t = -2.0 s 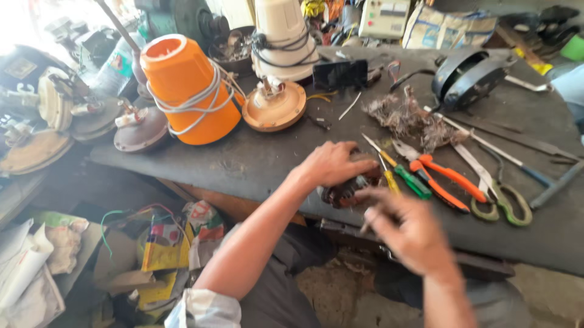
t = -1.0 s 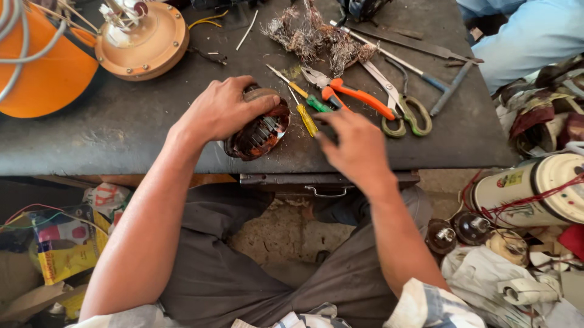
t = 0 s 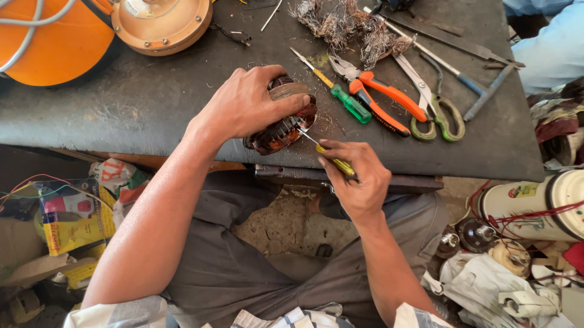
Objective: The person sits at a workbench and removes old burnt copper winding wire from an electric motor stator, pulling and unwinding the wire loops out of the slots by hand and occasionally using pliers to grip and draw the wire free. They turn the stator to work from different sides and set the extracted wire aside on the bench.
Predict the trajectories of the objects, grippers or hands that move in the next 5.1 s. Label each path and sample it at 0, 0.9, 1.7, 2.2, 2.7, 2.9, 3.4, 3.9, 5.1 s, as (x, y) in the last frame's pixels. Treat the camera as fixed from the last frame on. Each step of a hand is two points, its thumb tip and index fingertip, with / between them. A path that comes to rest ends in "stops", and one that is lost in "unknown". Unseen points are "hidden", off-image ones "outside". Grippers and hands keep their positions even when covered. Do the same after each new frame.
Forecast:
electric motor stator: (282, 117) (295, 133) (291, 130) (285, 127) (285, 127) (285, 125) (292, 123) (292, 128) (284, 121)
yellow-handled screwdriver: (328, 154) (348, 159) (343, 156) (316, 152) (291, 156) (303, 160) (336, 157) (335, 160) (289, 159)
left hand: (304, 102)/(278, 74) (318, 122)/(293, 91) (310, 115)/(293, 91) (304, 106)/(283, 82) (305, 110)/(282, 86) (305, 109)/(283, 84) (313, 107)/(290, 83) (315, 113)/(291, 92) (304, 106)/(284, 89)
right hand: (323, 159)/(331, 153) (340, 161)/(351, 155) (342, 156)/(342, 148) (312, 152)/(315, 143) (286, 168)/(291, 161) (299, 169)/(306, 161) (331, 157)/(336, 150) (333, 160)/(335, 154) (288, 164)/(290, 156)

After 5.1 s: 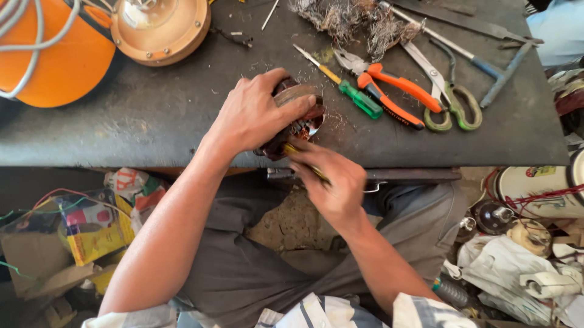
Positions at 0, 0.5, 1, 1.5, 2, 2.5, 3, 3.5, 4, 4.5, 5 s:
electric motor stator: (291, 117) (293, 119) (290, 120) (290, 117) (283, 113) (289, 107) (274, 113) (275, 121) stops
yellow-handled screwdriver: (298, 156) (347, 157) (386, 133) hidden hidden hidden hidden hidden hidden hidden hidden
copper winding wire coil: hidden hidden hidden hidden (293, 134) (301, 120) (292, 124) (297, 124) hidden hidden hidden
left hand: (311, 100)/(288, 82) (314, 105)/(288, 88) (313, 102)/(294, 74) (310, 111)/(305, 57) (293, 101)/(297, 70) (299, 97)/(287, 48) (274, 114)/(265, 59) (278, 130)/(269, 66) (273, 133)/(264, 66) (274, 138)/(268, 71) (276, 138)/(272, 72)
right hand: (299, 162)/(300, 153) (347, 159)/(349, 152) (381, 133)/(383, 126) (286, 151)/(302, 123) (282, 148)/(294, 116) (304, 117)/(304, 101) (299, 131)/(302, 112) (294, 151)/(297, 140) (284, 145)/(298, 139) (280, 140)/(280, 134) (289, 146)/(286, 131)

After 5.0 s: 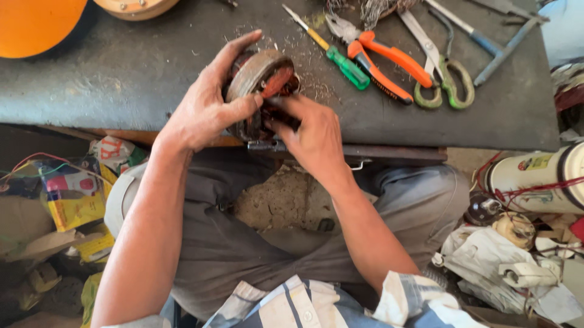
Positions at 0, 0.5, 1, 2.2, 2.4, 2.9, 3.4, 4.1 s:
electric motor stator: (262, 93) (260, 93) (265, 95) (262, 95) (265, 95) (279, 83) (283, 74) (260, 64)
copper winding wire coil: hidden hidden hidden hidden hidden (260, 95) (266, 116) (275, 122)
left hand: (259, 105)/(259, 33) (258, 105)/(257, 31) (265, 115)/(263, 35) (244, 81)/(254, 40) (235, 74)/(258, 45) (264, 109)/(239, 67) (266, 130)/(225, 80) (287, 152)/(281, 119)
right hand: (276, 118)/(272, 101) (268, 113)/(269, 95) (274, 118)/(272, 102) (282, 108)/(277, 90) (294, 114)/(304, 83) (297, 104)/(291, 42) (296, 52)/(294, 28) (269, 44)/(258, 25)

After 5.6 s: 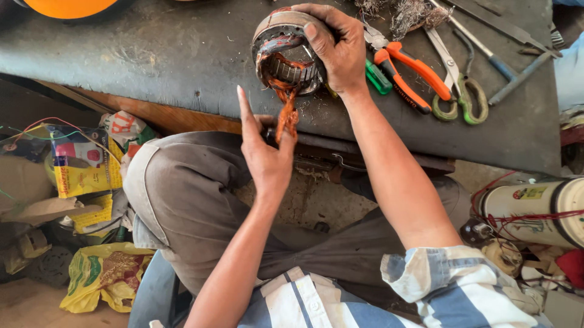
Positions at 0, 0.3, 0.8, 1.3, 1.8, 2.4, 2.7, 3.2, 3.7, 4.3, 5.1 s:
electric motor stator: (290, 53) (291, 51) (290, 51) (285, 57) (293, 67) (311, 71) (318, 82) (305, 63) (302, 62) stops
copper winding wire coil: (287, 111) (284, 104) (286, 107) (280, 115) (291, 129) (298, 135) (321, 119) (310, 101) (309, 99) (297, 102) (311, 105)
left hand: (284, 129)/(234, 87) (286, 118)/(256, 72) (304, 167)/(305, 127) (298, 158)/(291, 148) (295, 108)/(300, 23) (317, 77)/(302, 4) (331, 76)/(317, 11) (313, 45)/outside (306, 44)/outside (304, 47)/outside (308, 51)/outside
right hand: (305, 31)/(296, 13) (306, 27)/(298, 10) (304, 32)/(299, 14) (306, 37)/(304, 30) (303, 49)/(293, 22) (315, 126)/(321, 112) (291, 140)/(301, 124) (291, 110)/(299, 114) (292, 123)/(311, 112) (297, 121)/(307, 104) (295, 125)/(308, 133)

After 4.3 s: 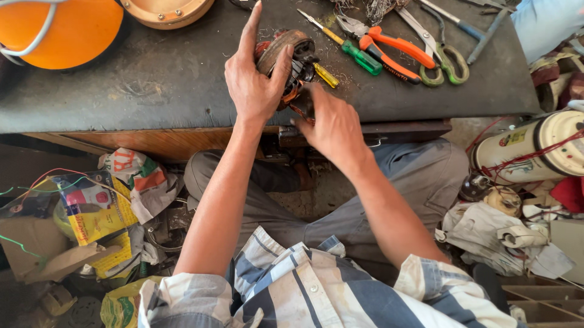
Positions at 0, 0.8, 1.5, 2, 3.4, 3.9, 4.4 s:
electric motor stator: (288, 64) (290, 63) (289, 63) (293, 56) (302, 47) stops
copper winding wire coil: (296, 97) (307, 99) (306, 108) (305, 109) (303, 104) (298, 99) (304, 100)
left hand: (291, 47)/(256, 6) (294, 51)/(257, 6) (291, 48)/(256, 7) (301, 33)/(269, 6) (308, 24)/(277, 15) (308, 21)/(276, 11) (309, 18)/(275, 6)
right hand: (296, 116)/(302, 99) (293, 121)/(306, 126) (310, 97)/(325, 78) (304, 84)/(311, 73) (301, 70)/(309, 64) (298, 61)/(305, 60) (303, 70)/(310, 55)

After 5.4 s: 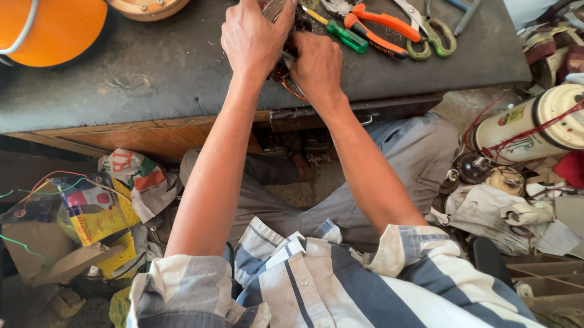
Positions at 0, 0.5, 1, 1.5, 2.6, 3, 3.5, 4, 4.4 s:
electric motor stator: (285, 33) (281, 36) (278, 42) (277, 48) (276, 43) stops
copper winding wire coil: (289, 85) (288, 85) (298, 76) (307, 84) (304, 88) (296, 80) (284, 67) (292, 83) (295, 75)
left hand: (292, 1)/(264, 0) (287, 1)/(259, 2) (286, 7)/(265, 2) (291, 22)/(277, 9) (287, 19)/outside (279, 15)/outside (279, 9)/outside (277, 15)/outside (271, 11)/outside
right hand: (290, 52)/(295, 44) (287, 39)/(287, 31) (292, 48)/(289, 36) (306, 58)/(302, 40) (291, 45)/(290, 53) (289, 44)/(303, 48) (284, 66)/(290, 42) (287, 50)/(288, 46) (286, 53)/(287, 37)

